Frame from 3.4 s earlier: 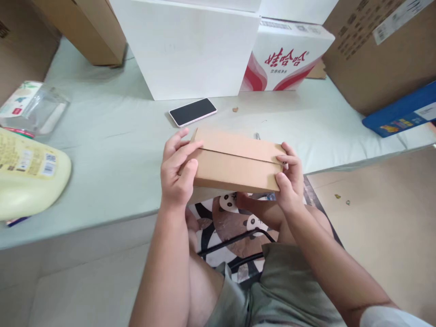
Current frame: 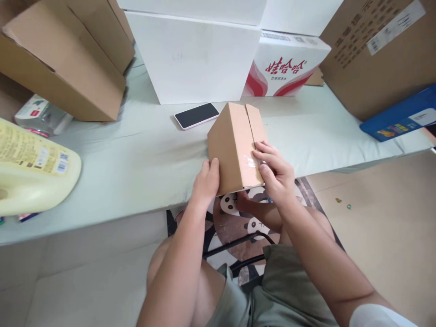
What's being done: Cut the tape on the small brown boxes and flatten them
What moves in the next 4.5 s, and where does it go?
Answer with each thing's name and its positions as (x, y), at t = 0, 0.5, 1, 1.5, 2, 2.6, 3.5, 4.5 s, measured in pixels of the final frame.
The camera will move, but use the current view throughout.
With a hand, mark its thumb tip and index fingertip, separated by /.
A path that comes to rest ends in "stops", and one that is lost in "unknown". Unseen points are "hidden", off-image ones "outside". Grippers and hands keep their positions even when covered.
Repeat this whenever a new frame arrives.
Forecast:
small brown cardboard box: (236, 148) (229, 147) (229, 148) (230, 147) (229, 144) (233, 143) (226, 143) (231, 145)
white utility knife: hidden hidden (265, 159) (306, 180) (293, 192) (276, 207) (274, 168) hidden
left hand: (216, 156)/(220, 166) (217, 166)/(229, 157) (215, 166)/(227, 157) (215, 166)/(228, 157) (216, 166)/(230, 156) (222, 165)/(235, 157) (206, 162)/(217, 154) unknown
right hand: (258, 164)/(248, 154) (249, 171)/(239, 154) (262, 174)/(262, 171) (291, 212)/(295, 172) unknown

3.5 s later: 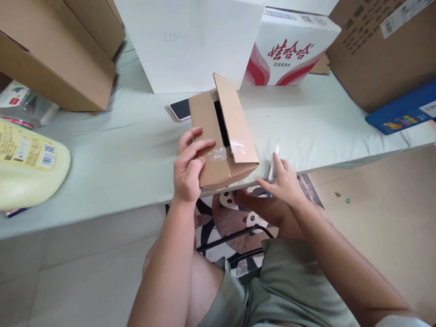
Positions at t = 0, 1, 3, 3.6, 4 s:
small brown cardboard box: (223, 134) (229, 138) (241, 160) (402, 99) hidden
right hand: (256, 178)/(271, 152) (251, 169)/(263, 160) (304, 179)/(296, 180) (406, 119)/(418, 132) (357, 84)/(360, 85)

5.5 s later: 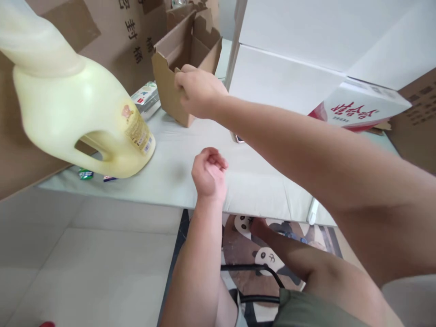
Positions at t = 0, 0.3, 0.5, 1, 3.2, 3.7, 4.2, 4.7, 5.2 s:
small brown cardboard box: (185, 71) (222, 116) (277, 179) (307, 194) hidden (294, 153) (301, 172) (288, 173) (284, 172)
left hand: (206, 152)/(211, 155) (151, 162)/(156, 166) (185, 143)/(195, 135) (261, 157)/(262, 159) unknown
right hand: (186, 96)/(180, 96) (249, 140)/(244, 148) (337, 228)/(344, 239) (356, 237)/(373, 222) (309, 211)/(315, 185) (314, 216)/(329, 176) (329, 198)/(317, 187) (307, 204)/(296, 194) (304, 203)/(293, 191)

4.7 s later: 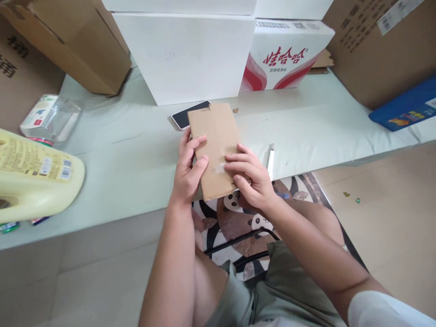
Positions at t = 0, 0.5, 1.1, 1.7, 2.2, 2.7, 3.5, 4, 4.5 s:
small brown cardboard box: (216, 150) (215, 150) (216, 150) (217, 149) (219, 149) (218, 149) (220, 149) (207, 141) (216, 143)
white utility knife: (270, 162) (270, 162) (270, 162) (273, 164) (317, 192) (268, 202) (272, 217) (274, 162) (268, 156)
left hand: (205, 157)/(205, 141) (200, 158)/(204, 143) (200, 157)/(205, 144) (197, 154)/(202, 142) (201, 154)/(204, 142) (203, 153)/(205, 142) (202, 153)/(205, 141) (186, 149)/(184, 135) (186, 150)/(187, 140)
right hand: (234, 175)/(221, 169) (235, 174)/(222, 167) (237, 173)/(222, 167) (268, 177)/(268, 170) (295, 205)/(294, 183) (257, 201)/(248, 191) (265, 219)/(254, 210) (262, 178)/(269, 155) (255, 182)/(254, 162)

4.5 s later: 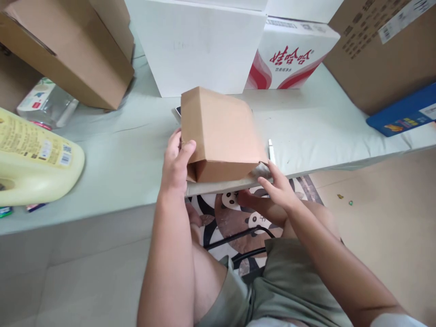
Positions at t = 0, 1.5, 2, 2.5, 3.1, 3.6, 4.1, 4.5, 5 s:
small brown cardboard box: (221, 136) (228, 168) (236, 171) (259, 194) (259, 184) (282, 157) hidden hidden hidden
right hand: (258, 177)/(257, 158) (295, 166)/(288, 165) (311, 159)/(299, 164) unknown

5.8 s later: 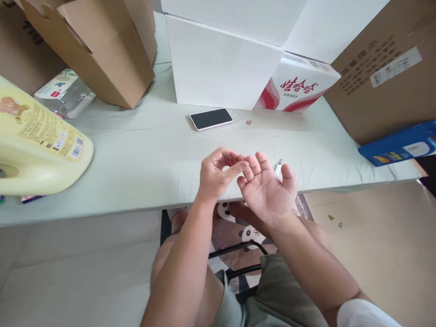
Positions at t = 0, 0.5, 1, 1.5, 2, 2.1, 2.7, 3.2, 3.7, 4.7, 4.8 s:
small brown cardboard box: (95, 50) (95, 50) (95, 50) (95, 50) (102, 60) (123, 63) (132, 63) (242, 171) (247, 171) (249, 156) (252, 158)
left hand: (252, 162)/(239, 160) (236, 145)/(241, 155) (231, 144)/(225, 139) (162, 159)/(167, 169) (154, 157)/(162, 170) (154, 157)/(162, 170) (135, 158)/(145, 167) (163, 153)/(189, 144) (204, 154)/(206, 168) (235, 167)/(217, 147) (246, 173)/(226, 150)
right hand: (283, 161)/(261, 156) (287, 159)/(267, 155) (292, 174)/(276, 173) (179, 132)/(184, 135) (81, 74)/(59, 45) (86, 72)/(59, 33) (161, 93)/(162, 85) (289, 195)/(275, 189) (309, 199)/(285, 187) (296, 170)/(290, 177) (297, 172)/(297, 164)

